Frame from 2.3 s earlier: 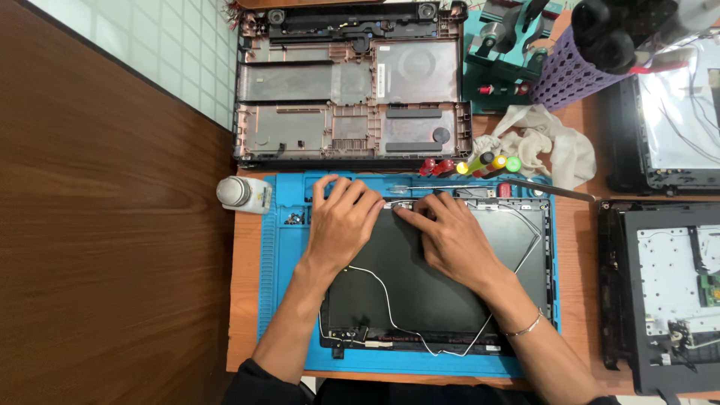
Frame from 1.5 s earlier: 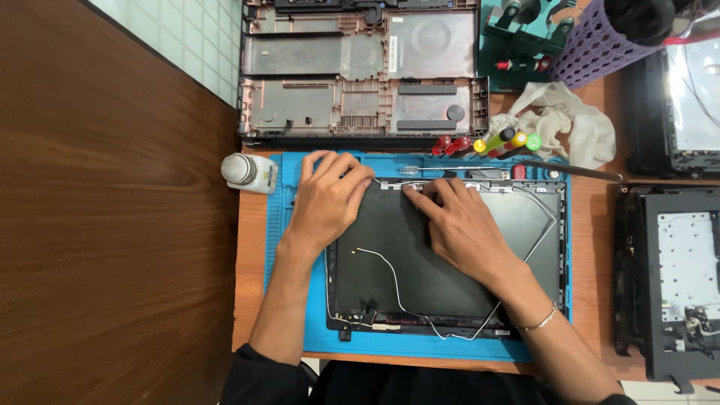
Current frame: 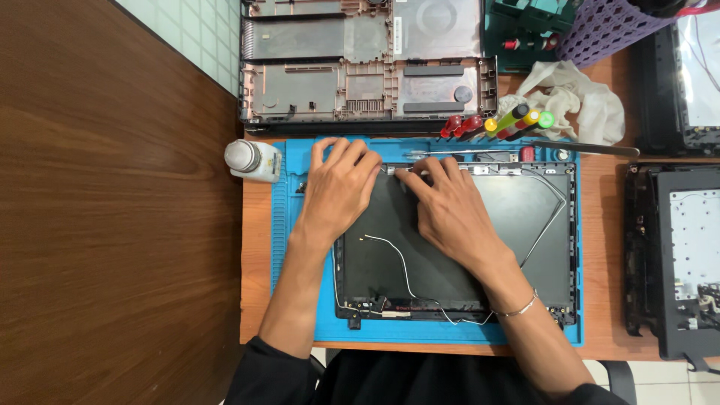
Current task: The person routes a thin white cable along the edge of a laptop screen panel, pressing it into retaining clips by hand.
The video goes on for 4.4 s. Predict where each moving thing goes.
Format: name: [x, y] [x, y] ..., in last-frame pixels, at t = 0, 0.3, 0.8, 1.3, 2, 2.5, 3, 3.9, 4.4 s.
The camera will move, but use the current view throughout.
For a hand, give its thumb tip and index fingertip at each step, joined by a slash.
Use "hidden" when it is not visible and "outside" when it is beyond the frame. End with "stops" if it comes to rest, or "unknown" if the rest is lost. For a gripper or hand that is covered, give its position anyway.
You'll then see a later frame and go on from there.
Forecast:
left hand: [379, 168]/[376, 163] [372, 165]/[373, 159] [364, 165]/[366, 162] [359, 169]/[363, 163] [350, 175]/[364, 165] [352, 174]/[366, 164] [353, 171]/[352, 163] [337, 175]/[353, 164] [329, 174]/[342, 158]
right hand: [427, 203]/[399, 171] [422, 204]/[393, 175] [418, 204]/[388, 172] [414, 203]/[384, 169] [412, 201]/[380, 168] [410, 202]/[378, 170] [410, 203]/[373, 172] [406, 203]/[371, 172] [400, 200]/[363, 169]

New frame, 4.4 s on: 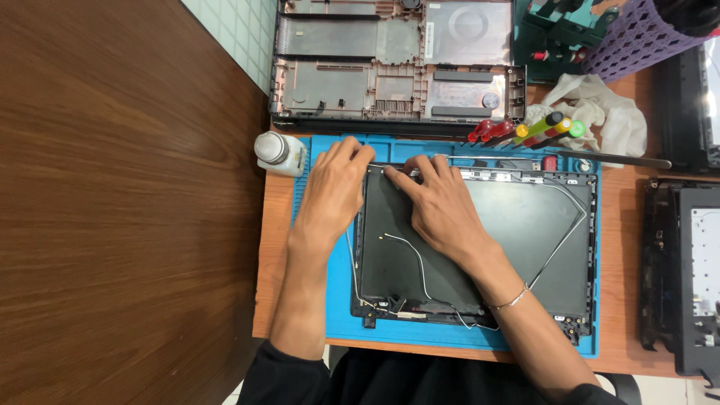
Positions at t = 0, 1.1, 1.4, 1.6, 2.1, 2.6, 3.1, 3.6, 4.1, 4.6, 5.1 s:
thin white cable: [354, 277] [361, 276] [365, 276] [367, 276] [368, 276] [369, 274] [365, 274] [359, 272] [370, 272] [366, 272] [362, 271]
left hand: [354, 171]/[369, 156] [355, 172]/[363, 161] [351, 175]/[362, 163] [349, 173]/[359, 160] [348, 172]/[360, 162] [348, 180]/[366, 164] [353, 176]/[369, 159] [354, 177]/[357, 170] [362, 172]/[365, 170] [352, 167]/[353, 163] [354, 173]/[357, 173]
right hand: [423, 202]/[389, 169] [418, 194]/[383, 169] [419, 196]/[384, 169] [418, 196]/[383, 169] [415, 198]/[381, 170] [411, 198]/[376, 166] stops

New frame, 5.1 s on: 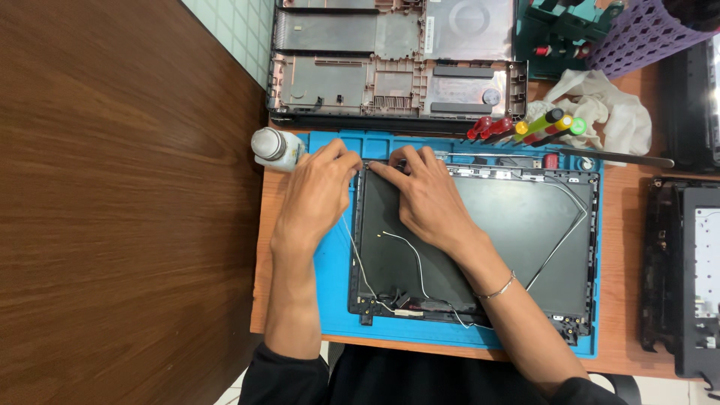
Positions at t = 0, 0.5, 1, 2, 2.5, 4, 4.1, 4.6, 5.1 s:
thin white cable: [361, 268] [354, 266] [370, 272] [354, 280] [354, 281] [359, 280] [358, 280] [360, 279] [357, 288]
left hand: [353, 169]/[357, 169] [349, 180]/[359, 173] [353, 176]/[360, 175] [347, 207]/[353, 194] [344, 227]/[360, 198] [352, 213]/[346, 199] [354, 213]/[345, 198] [354, 210]/[349, 199] [354, 216]/[349, 207]
right hand: [410, 195]/[373, 162] [408, 194]/[370, 159] [408, 195]/[369, 164] [405, 198]/[367, 173] [406, 204]/[365, 182] [405, 213]/[365, 198] [404, 214]/[364, 200] [403, 208]/[366, 197] [412, 194]/[379, 165]

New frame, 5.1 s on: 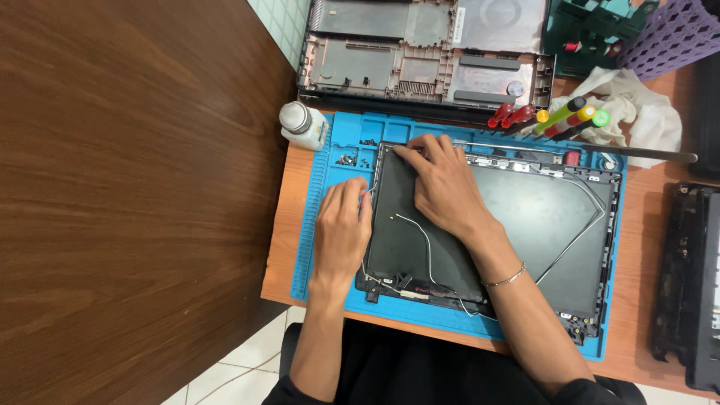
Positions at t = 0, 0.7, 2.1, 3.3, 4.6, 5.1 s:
thin white cable: [363, 266] [368, 270] [369, 274] [372, 276] stops
left hand: [368, 196]/[364, 187] [367, 206]/[370, 197] [366, 228]/[370, 214] [361, 236]/[371, 217] [363, 239]/[362, 229] [360, 245]/[367, 228]
right hand: [428, 181]/[398, 149] [413, 195]/[380, 179] [407, 210]/[377, 202] [416, 204]/[382, 193] [412, 212]/[380, 205] [405, 231]/[378, 225]

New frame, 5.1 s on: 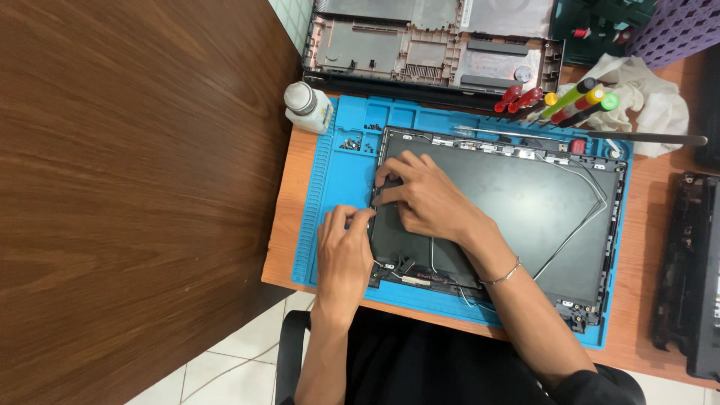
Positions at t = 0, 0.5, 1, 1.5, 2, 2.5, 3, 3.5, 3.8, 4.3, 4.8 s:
thin white cable: [375, 260] [373, 263] [372, 266] [371, 266] [369, 270] stops
left hand: [362, 227]/[370, 210] [364, 226]/[366, 216] [365, 243]/[365, 227] [364, 258]/[366, 236] [364, 265]/[361, 251] [362, 270]/[363, 252] [358, 268]/[363, 251] [370, 277]/[367, 255] [370, 279]/[366, 266] [366, 274]/[363, 267] [364, 275]/[363, 269]
right hand: [408, 213]/[381, 207] [405, 213]/[380, 207] [405, 215]/[374, 209] [400, 223]/[377, 221] [401, 230]/[372, 231] [401, 239]/[374, 241] [410, 258]/[371, 247] [407, 252]/[374, 244] [405, 253]/[376, 244] [408, 255]/[371, 245] [399, 251]/[371, 244]

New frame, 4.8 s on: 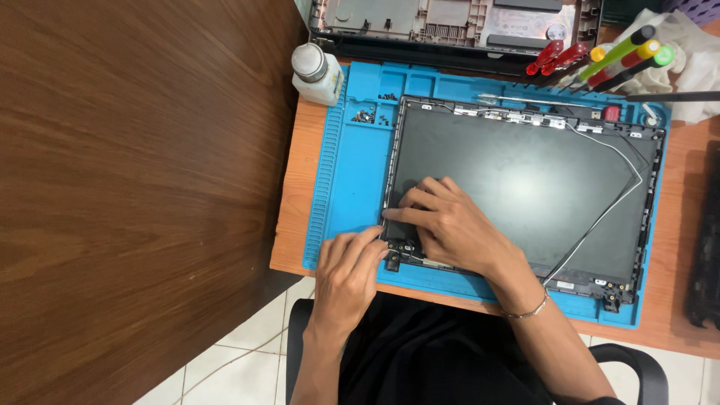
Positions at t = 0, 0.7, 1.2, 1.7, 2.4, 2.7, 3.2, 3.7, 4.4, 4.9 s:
left hand: [383, 251]/[382, 244] [381, 248]/[382, 243] [379, 252]/[378, 245] [378, 250]/[380, 245] [374, 256]/[376, 247] [363, 256]/[366, 245] [360, 262]/[371, 249] [355, 261]/[364, 248] [363, 263]/[375, 248] [363, 267]/[376, 253]
right hand: [420, 225]/[390, 218] [417, 229]/[389, 219] [416, 229]/[390, 225] [416, 237]/[387, 232] [420, 240]/[386, 232] [419, 231]/[385, 226] [408, 255]/[397, 244] [395, 281]/[398, 262] [404, 279]/[403, 257] [412, 274]/[402, 260]

